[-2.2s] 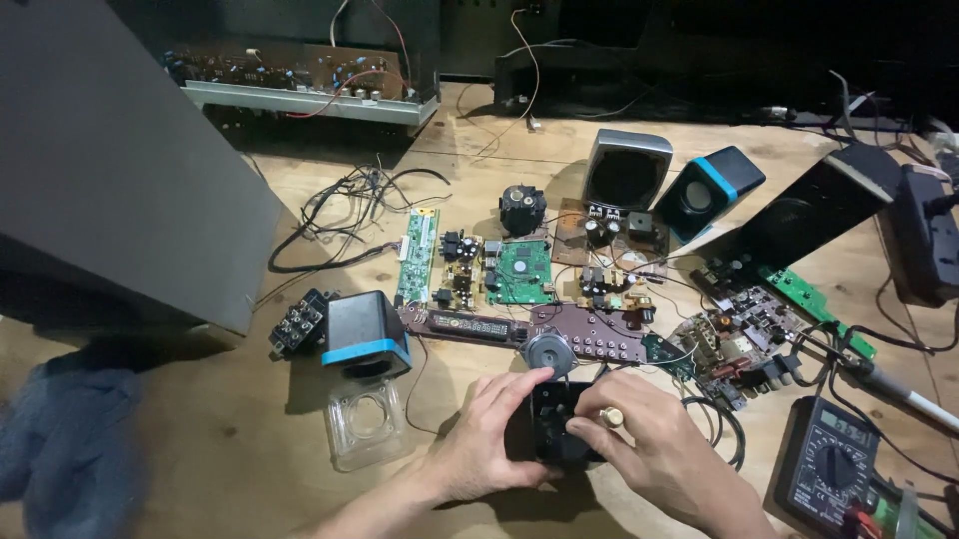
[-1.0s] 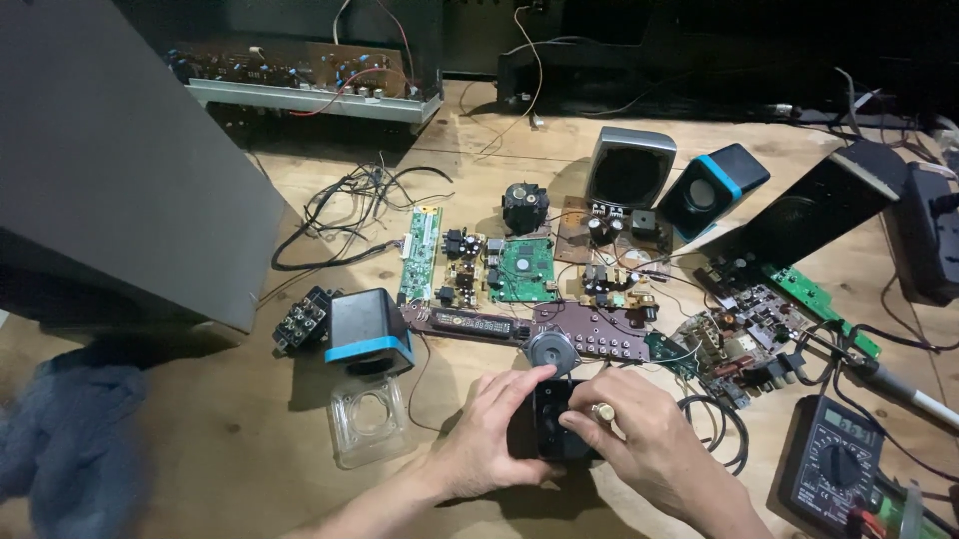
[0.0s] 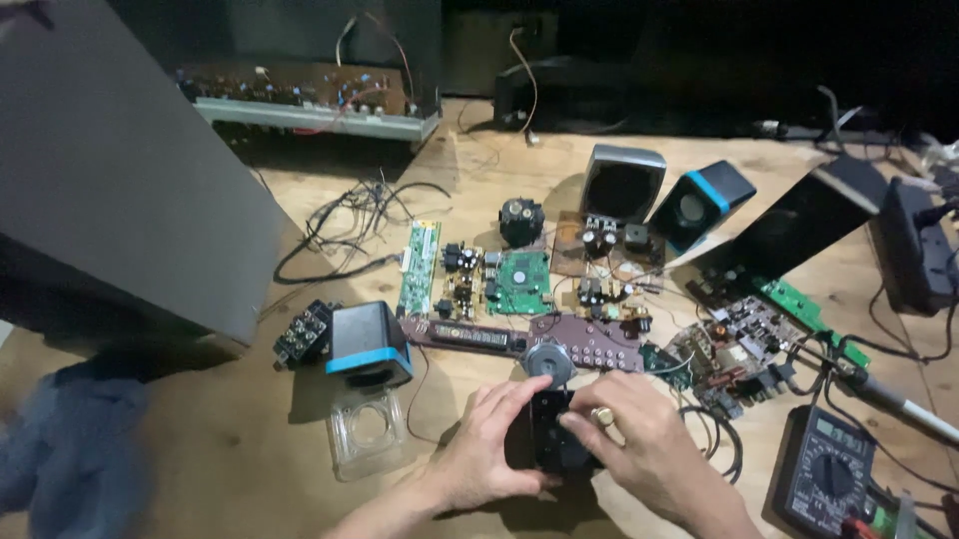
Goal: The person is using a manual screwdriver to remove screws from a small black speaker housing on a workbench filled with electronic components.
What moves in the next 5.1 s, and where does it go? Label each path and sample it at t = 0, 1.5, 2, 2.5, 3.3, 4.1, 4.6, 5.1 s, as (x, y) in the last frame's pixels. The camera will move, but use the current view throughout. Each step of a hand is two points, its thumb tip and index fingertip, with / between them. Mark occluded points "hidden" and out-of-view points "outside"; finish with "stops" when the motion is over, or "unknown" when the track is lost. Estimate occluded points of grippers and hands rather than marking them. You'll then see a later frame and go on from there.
metal screwdriver with brass cap: (596, 418) (591, 421) (588, 421) (582, 432) (590, 441) (625, 436) (618, 429) (609, 405)
right hand: (565, 421)/(577, 413) (561, 421)/(573, 418) (560, 424)/(568, 418) (553, 432)/(566, 426) (560, 441)/(573, 437) (596, 429)/(600, 434) (587, 425)/(594, 429) (578, 409)/(592, 417)

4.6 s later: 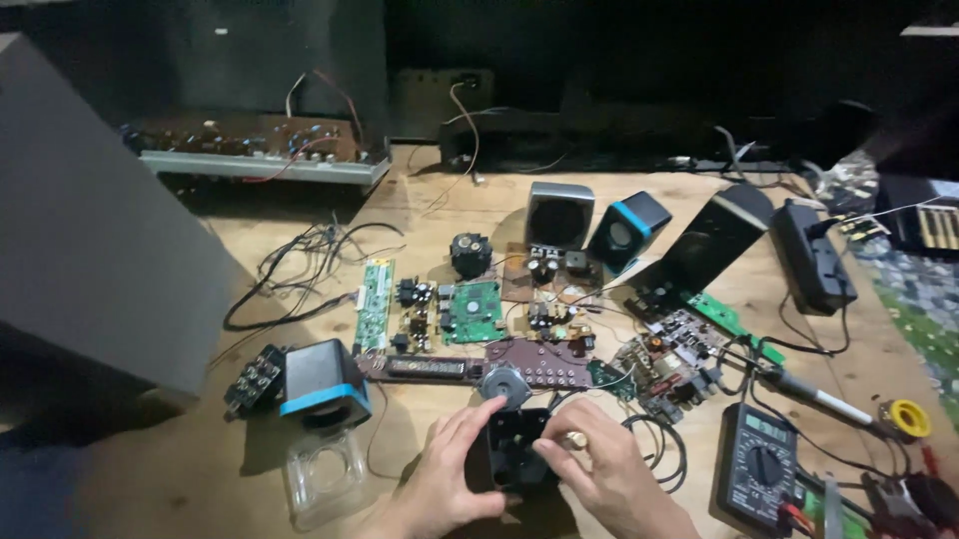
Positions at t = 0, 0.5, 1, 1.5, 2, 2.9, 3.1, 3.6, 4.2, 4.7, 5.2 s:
metal screwdriver with brass cap: (568, 440) (559, 419) (557, 425) (577, 419) (570, 429) (567, 434) (568, 434) (567, 436) (563, 441) (553, 452) (554, 452)
right hand: (539, 440)/(547, 443) (531, 425)/(545, 433) (529, 428)/(540, 430) (548, 425)/(551, 427) (541, 432)/(547, 436) (540, 438)/(545, 440) (539, 437)/(545, 438) (538, 437)/(546, 442) (533, 442)/(541, 446) (524, 455)/(532, 448) (525, 456)/(535, 452)

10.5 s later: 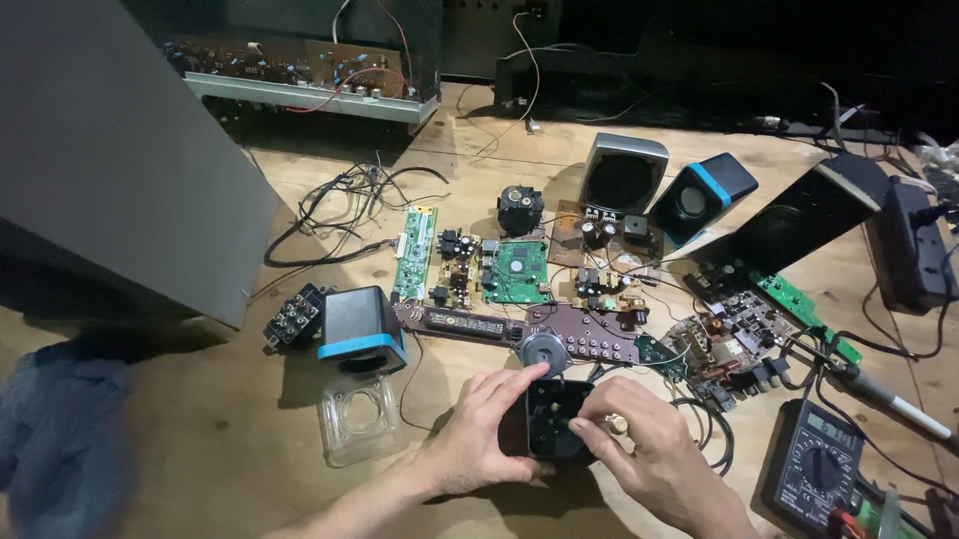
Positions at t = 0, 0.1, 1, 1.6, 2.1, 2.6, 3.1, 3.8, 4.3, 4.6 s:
right hand: (575, 422)/(585, 426) (579, 420)/(586, 426) (575, 434)/(582, 426) (580, 437)/(584, 435) (582, 445)/(584, 436) (582, 442)/(585, 433) stops

